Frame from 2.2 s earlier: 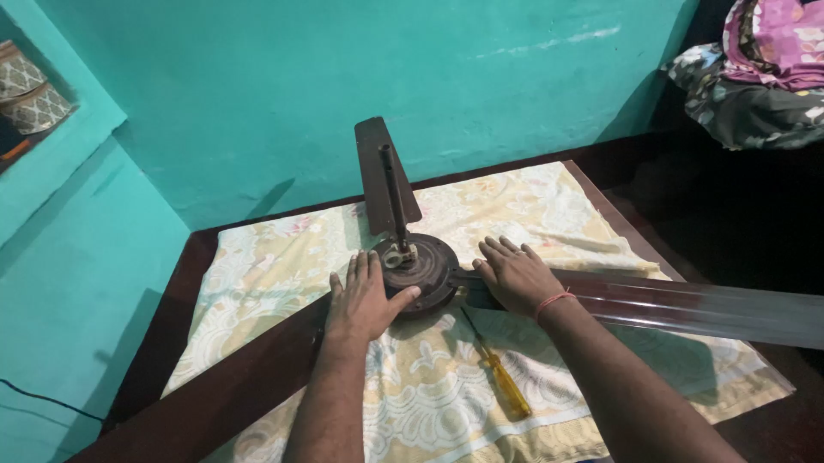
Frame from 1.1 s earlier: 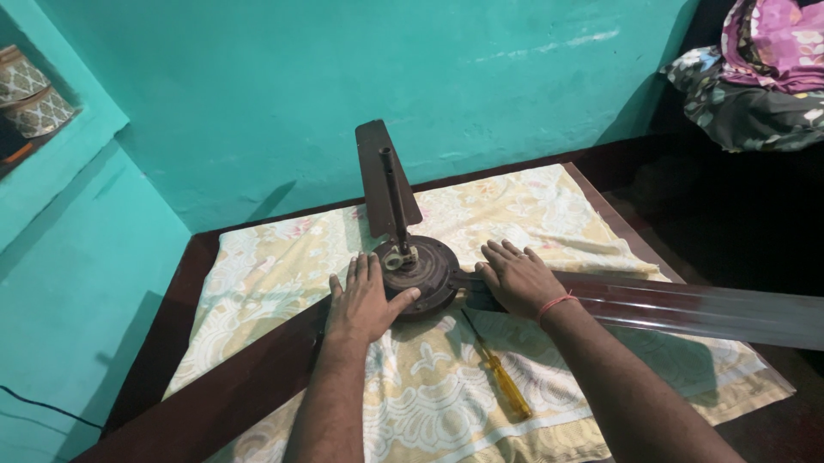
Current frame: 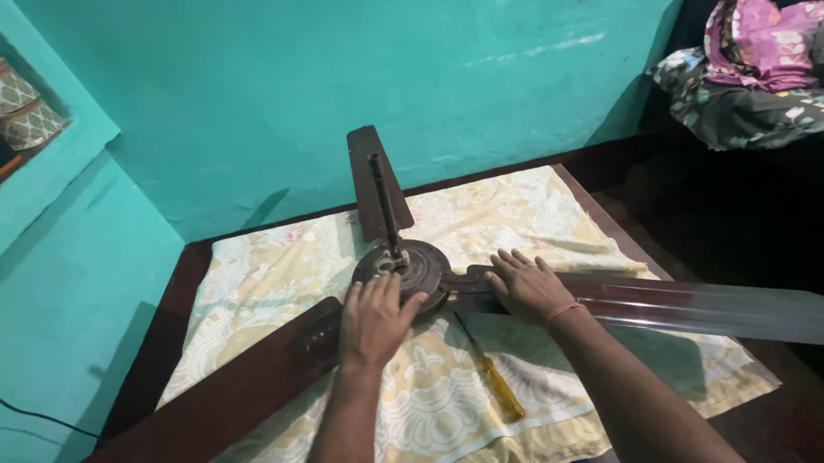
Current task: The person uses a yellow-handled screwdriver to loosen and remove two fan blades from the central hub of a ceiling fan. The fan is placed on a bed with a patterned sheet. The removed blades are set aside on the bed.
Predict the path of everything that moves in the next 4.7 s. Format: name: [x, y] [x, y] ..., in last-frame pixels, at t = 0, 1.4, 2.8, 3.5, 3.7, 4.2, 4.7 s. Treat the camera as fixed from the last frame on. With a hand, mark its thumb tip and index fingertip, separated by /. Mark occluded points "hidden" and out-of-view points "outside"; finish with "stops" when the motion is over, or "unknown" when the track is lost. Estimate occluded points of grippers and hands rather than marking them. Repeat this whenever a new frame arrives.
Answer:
yellow-handled screwdriver: [491, 370] [496, 380] [420, 224] [429, 218] [432, 218] [438, 215] [441, 218]
left hand: [423, 296]/[393, 273] [500, 398]/[506, 392] [429, 235]/[408, 190] [432, 232]/[421, 185] [434, 231]/[427, 186] [444, 217]/[440, 182] [443, 220]/[444, 179]
right hand: [490, 278]/[495, 256] [502, 291]/[516, 263] [457, 310]/[467, 263] [458, 309]/[467, 267] [459, 308]/[465, 267] [458, 312]/[464, 268] [462, 324]/[462, 266]

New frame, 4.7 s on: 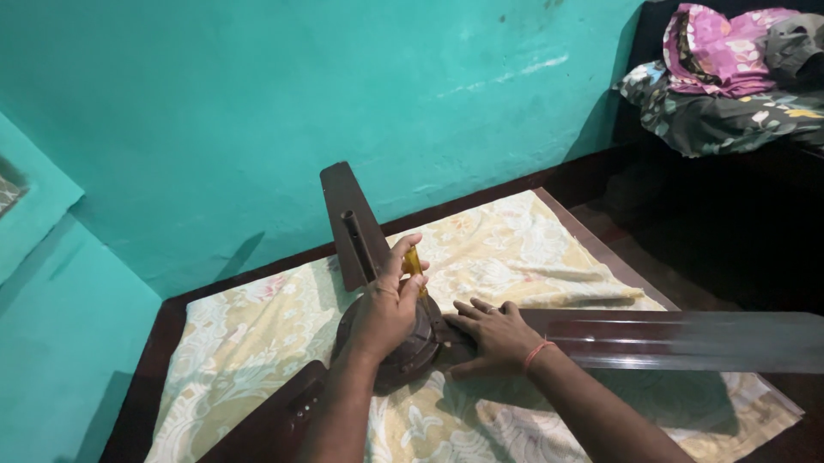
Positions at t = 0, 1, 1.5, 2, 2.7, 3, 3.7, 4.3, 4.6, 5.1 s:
left hand: [420, 276]/[417, 233] [422, 282]/[406, 242] [425, 269]/[414, 235] [419, 266]/[411, 236] [419, 265]/[414, 240] [416, 261]/[414, 238] stops
right hand: [453, 382]/[448, 314] [463, 386]/[446, 319] [447, 378]/[444, 316] [446, 369]/[438, 326] [446, 365]/[439, 330] stops

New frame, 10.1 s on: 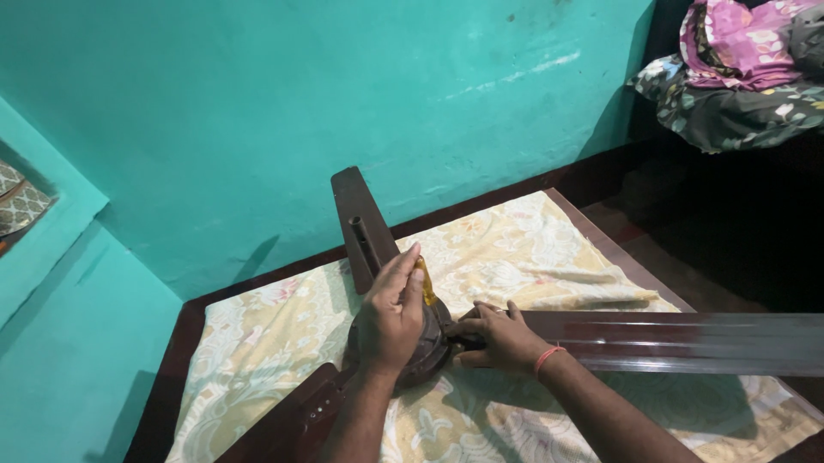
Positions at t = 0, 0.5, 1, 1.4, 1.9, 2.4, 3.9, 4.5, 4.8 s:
left hand: [419, 271]/[415, 245] [419, 274]/[416, 251] [424, 277]/[417, 251] [427, 274]/[421, 252] [423, 272]/[422, 249] [430, 277]/[425, 254] [435, 279]/[429, 253] [429, 274]/[427, 248] [437, 279]/[431, 251]
right hand: [459, 368]/[449, 335] [458, 365]/[447, 335] [458, 351]/[452, 336] [455, 350]/[450, 334] stops

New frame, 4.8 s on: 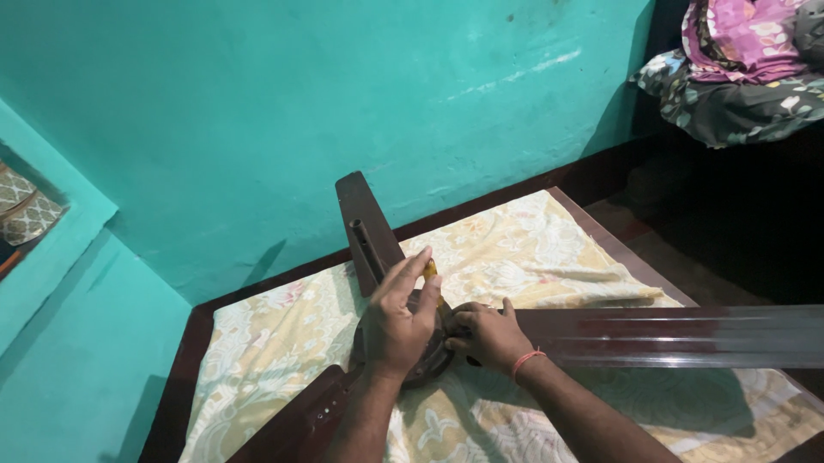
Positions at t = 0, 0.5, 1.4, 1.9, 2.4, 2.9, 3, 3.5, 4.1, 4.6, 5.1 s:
yellow-handled screwdriver: [438, 295] [437, 294] [434, 294] [433, 293] [433, 294] [434, 295] [434, 295] [442, 301] [477, 336] [462, 338] [413, 305]
small dark screw: hidden hidden hidden hidden hidden hidden hidden [470, 352] [536, 412] [549, 426] [552, 430]
left hand: [435, 279]/[429, 251] [428, 271]/[429, 247] [432, 276]/[426, 251] [428, 275]/[425, 246] [432, 276]/[426, 249] [433, 278]/[424, 253] [434, 279]/[425, 253] [436, 282]/[426, 259] [471, 316]/[460, 290] [448, 318]/[437, 292] [401, 294]/[386, 269]
right hand: [451, 347]/[451, 333] [451, 346]/[451, 332] [450, 346]/[452, 335] [450, 348]/[452, 335] [450, 347]/[453, 335] [452, 346]/[453, 332] [451, 345]/[452, 331] [482, 361]/[477, 351] [546, 419]/[545, 420] [558, 435]/[558, 427] [493, 356]/[486, 331]

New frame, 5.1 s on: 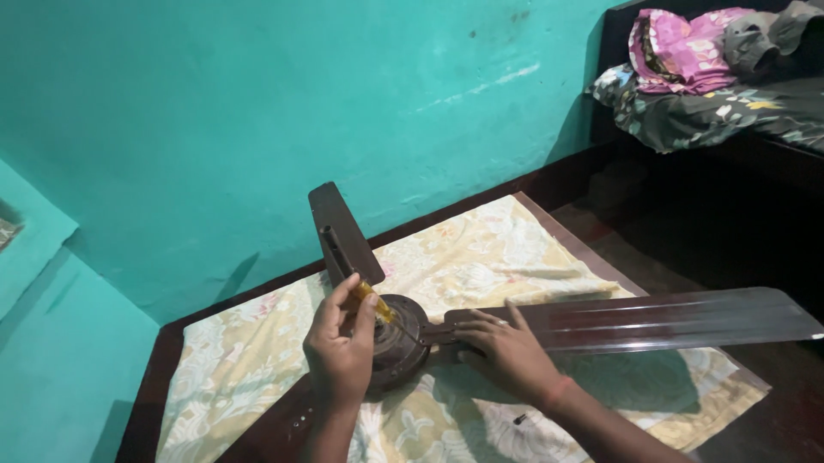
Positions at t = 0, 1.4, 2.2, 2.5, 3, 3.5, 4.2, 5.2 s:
yellow-handled screwdriver: [384, 311] [400, 292] [402, 289] [411, 289] [410, 289] [408, 294] [411, 287] [413, 285]
left hand: [371, 301]/[356, 278] [400, 273]/[381, 260] [405, 277]/[387, 246] [416, 278]/[406, 246] [407, 271]/[402, 244] [411, 272]/[396, 246] [422, 269]/[406, 234] [421, 268]/[409, 236]
right hand: [463, 359]/[456, 335] [431, 350]/[428, 326] stops

